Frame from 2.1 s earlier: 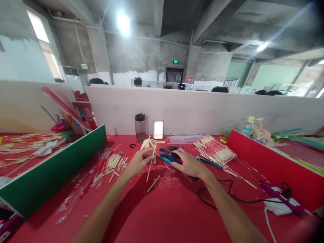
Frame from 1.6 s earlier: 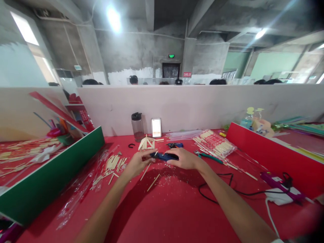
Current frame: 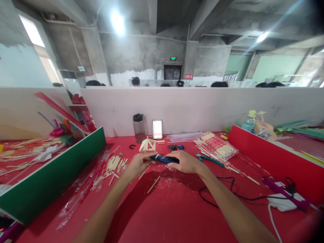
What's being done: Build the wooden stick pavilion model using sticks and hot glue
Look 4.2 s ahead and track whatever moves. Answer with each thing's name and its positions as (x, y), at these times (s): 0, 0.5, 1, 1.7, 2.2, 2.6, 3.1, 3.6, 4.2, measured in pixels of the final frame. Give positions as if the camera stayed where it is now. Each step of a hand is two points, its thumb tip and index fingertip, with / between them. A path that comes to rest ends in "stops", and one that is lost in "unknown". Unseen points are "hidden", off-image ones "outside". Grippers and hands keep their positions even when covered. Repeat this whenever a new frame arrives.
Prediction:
dark blue cutting pliers: (168, 160) (166, 160) (167, 161) (167, 161) (166, 162) (164, 162) (162, 163) (168, 173) (172, 181)
long wooden stick: (145, 170) (144, 169) (145, 171) (145, 172) (143, 174) (143, 177) (143, 180) (137, 180) (138, 181)
left hand: (154, 162)/(158, 155) (153, 162)/(159, 158) (152, 163)/(159, 159) (153, 164)/(159, 158) (151, 166)/(159, 160) (152, 167)/(159, 160) (154, 169)/(160, 161) (148, 170)/(153, 166) (143, 152)/(143, 151)
right hand: (169, 165)/(166, 162) (168, 165)/(165, 162) (168, 166)/(165, 163) (168, 166)/(164, 162) (167, 166)/(165, 162) (162, 163)/(168, 163) (164, 162)/(170, 165) (168, 175)/(174, 167) (160, 162)/(161, 157)

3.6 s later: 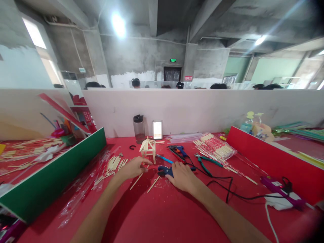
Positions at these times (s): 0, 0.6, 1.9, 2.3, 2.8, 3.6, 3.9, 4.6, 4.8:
dark blue cutting pliers: (168, 173) (172, 181) stops
left hand: (148, 170)/(153, 166) (143, 152)/(143, 151) (142, 152)/(140, 155) (143, 152)/(140, 155) (143, 153)/(142, 154) (143, 151)/(140, 152) stops
right hand: (167, 175)/(174, 168) (160, 162)/(161, 157) (150, 147)/(147, 137) stops

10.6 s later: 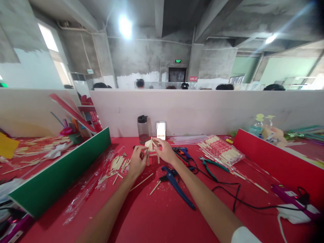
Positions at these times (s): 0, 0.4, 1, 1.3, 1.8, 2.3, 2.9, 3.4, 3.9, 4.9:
short cut wooden stick piece: (146, 150) (146, 150) (150, 149) (152, 150) (153, 151) (152, 153) (148, 149) (142, 145) (145, 149) (145, 149)
blue hot glue gun: (183, 152) (183, 152) (183, 152) (183, 152) (183, 152) hidden hidden (181, 150) (183, 150) (190, 131)
left hand: (147, 151)/(147, 150) (148, 152)/(149, 151) (150, 150)/(148, 150) (154, 151)/(151, 151) (156, 153)/(155, 155) (157, 152)/(155, 154) (151, 150)/(151, 150) (144, 147)/(144, 143) (146, 152)/(146, 148) (147, 151)/(146, 148)
right hand: (155, 147)/(151, 139) (155, 148)/(152, 144) (153, 150)/(149, 149) (156, 151)/(154, 151) (156, 152)/(155, 152) (163, 144)/(165, 147) (168, 148)/(164, 148) (183, 152)/(185, 153) (182, 152)/(187, 154) (186, 134)/(187, 138)

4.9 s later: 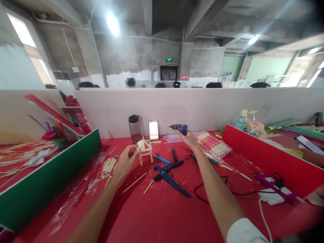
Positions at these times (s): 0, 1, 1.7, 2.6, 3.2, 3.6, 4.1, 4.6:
blue hot glue gun: (181, 129) (164, 154) (160, 156) stops
right hand: (178, 132)/(179, 136) (160, 157)/(163, 159) (157, 159)/(160, 160) (157, 159)/(160, 160) stops

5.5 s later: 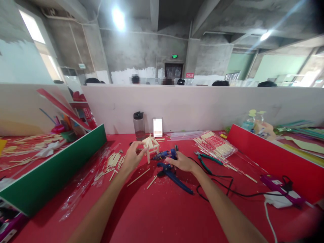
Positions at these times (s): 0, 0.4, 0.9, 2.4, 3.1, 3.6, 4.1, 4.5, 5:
blue hot glue gun: (169, 155) (175, 145) (185, 141) (174, 144) (175, 147) (175, 142) (186, 138) (182, 144) (179, 143)
right hand: (165, 159)/(169, 163) (174, 152)/(176, 158) (186, 152)/(181, 147) (175, 153)/(177, 152) (177, 156)/(178, 153) (176, 151)/(177, 152) (186, 144)/(189, 145) (184, 149)/(186, 147) (180, 143)/(181, 140)

